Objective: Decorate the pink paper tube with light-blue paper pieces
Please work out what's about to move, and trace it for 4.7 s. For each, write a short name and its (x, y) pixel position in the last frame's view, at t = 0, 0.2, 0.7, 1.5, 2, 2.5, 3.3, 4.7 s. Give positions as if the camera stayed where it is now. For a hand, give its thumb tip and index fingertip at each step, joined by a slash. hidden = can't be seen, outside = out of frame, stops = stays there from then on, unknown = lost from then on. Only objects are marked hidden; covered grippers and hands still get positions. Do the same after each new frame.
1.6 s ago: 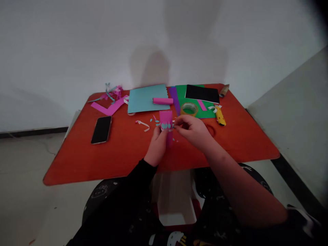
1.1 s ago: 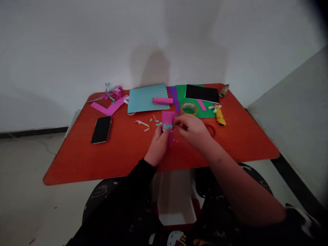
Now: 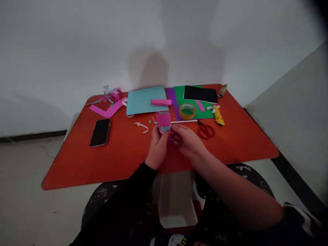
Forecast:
right hand: (171, 127)/(174, 129) (170, 127)/(174, 129) (171, 126)/(177, 129) (168, 126)/(175, 127) (173, 140)/(172, 141) (172, 144)/(171, 145) (170, 129)/(172, 129) (174, 123)/(175, 118)

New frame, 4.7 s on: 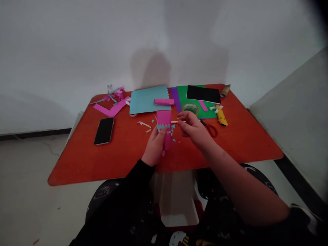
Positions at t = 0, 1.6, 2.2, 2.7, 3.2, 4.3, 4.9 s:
pink paper tube: (164, 129) (166, 130) (167, 131) (169, 131) (169, 133) (157, 125) (155, 123)
left hand: (167, 126)/(167, 130) (162, 126)/(168, 130) (165, 127)/(171, 132) (167, 127)/(172, 132) (165, 127)/(173, 131) (150, 118)/(161, 121) (149, 118)/(160, 118)
right hand: (178, 122)/(178, 118) (176, 127)/(176, 125) (177, 128)/(174, 128) (176, 127)/(176, 128) (174, 125)/(179, 122) (171, 136)/(172, 139) (165, 143)/(164, 143)

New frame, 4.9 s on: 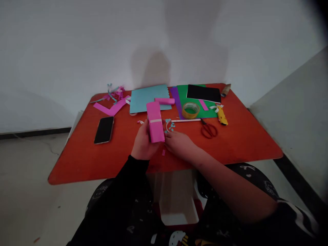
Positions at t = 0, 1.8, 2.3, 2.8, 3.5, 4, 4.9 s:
pink paper tube: (155, 122) (166, 125) (167, 125) (169, 126) (164, 125) (160, 126) (165, 126)
left hand: (149, 117)/(160, 117) (169, 127)/(162, 115) (170, 127)/(163, 116) unknown
right hand: (166, 143)/(164, 142) (172, 126)/(175, 127) (171, 125)/(177, 124) (172, 127)/(179, 123) (173, 126)/(177, 127) (170, 136)/(169, 135) (171, 126)/(175, 127)

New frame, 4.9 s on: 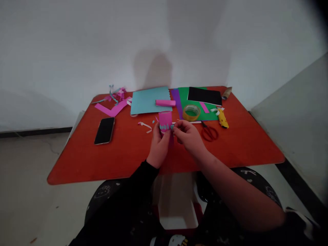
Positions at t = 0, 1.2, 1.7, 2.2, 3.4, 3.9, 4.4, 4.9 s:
pink paper tube: (166, 128) (169, 127) (168, 127) (164, 127) (158, 125) (169, 130) stops
small light-blue paper piece: (172, 126) (173, 128) (172, 129) (163, 123) (155, 122) hidden hidden hidden
left hand: (169, 129)/(165, 121) (174, 132)/(167, 121) (174, 131)/(169, 120) (163, 127)/(163, 120) (157, 125)/(158, 122) (168, 131)/(167, 127) (169, 131)/(168, 128) (171, 131)/(169, 128)

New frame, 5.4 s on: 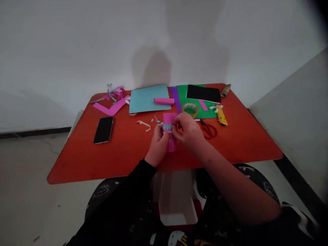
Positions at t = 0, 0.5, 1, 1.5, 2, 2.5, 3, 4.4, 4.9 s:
pink paper tube: (170, 131) (163, 128) (157, 128) (157, 127) (158, 127) (155, 126) (149, 124) (165, 126) (165, 127)
left hand: (169, 132)/(168, 129) (161, 125)/(163, 126) (154, 121)/(156, 125) (154, 123)/(156, 125) (156, 122)/(156, 125) (151, 121)/(154, 124) (144, 120)/(153, 123) (167, 126)/(160, 125) (168, 128)/(162, 126)
right hand: (174, 126)/(174, 127) (186, 117)/(186, 117) (168, 137)/(166, 135) (166, 139)/(165, 137) (164, 140)/(162, 138) (166, 138)/(165, 138) (168, 138)/(168, 138) (173, 124)/(173, 124) (173, 125)/(174, 124)

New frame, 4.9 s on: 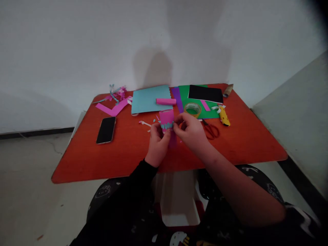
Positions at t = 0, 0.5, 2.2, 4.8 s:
pink paper tube: (168, 127) (168, 128) (153, 124) hidden
curled white strip with light-blue pieces: (170, 124) (170, 124) (170, 124) (162, 127)
left hand: (170, 128)/(164, 126) (170, 128)/(165, 128) (148, 121)/(155, 119) unknown
right hand: (175, 125)/(176, 125) (173, 126)/(175, 117) (171, 139)/(170, 140) (164, 125)/(167, 124)

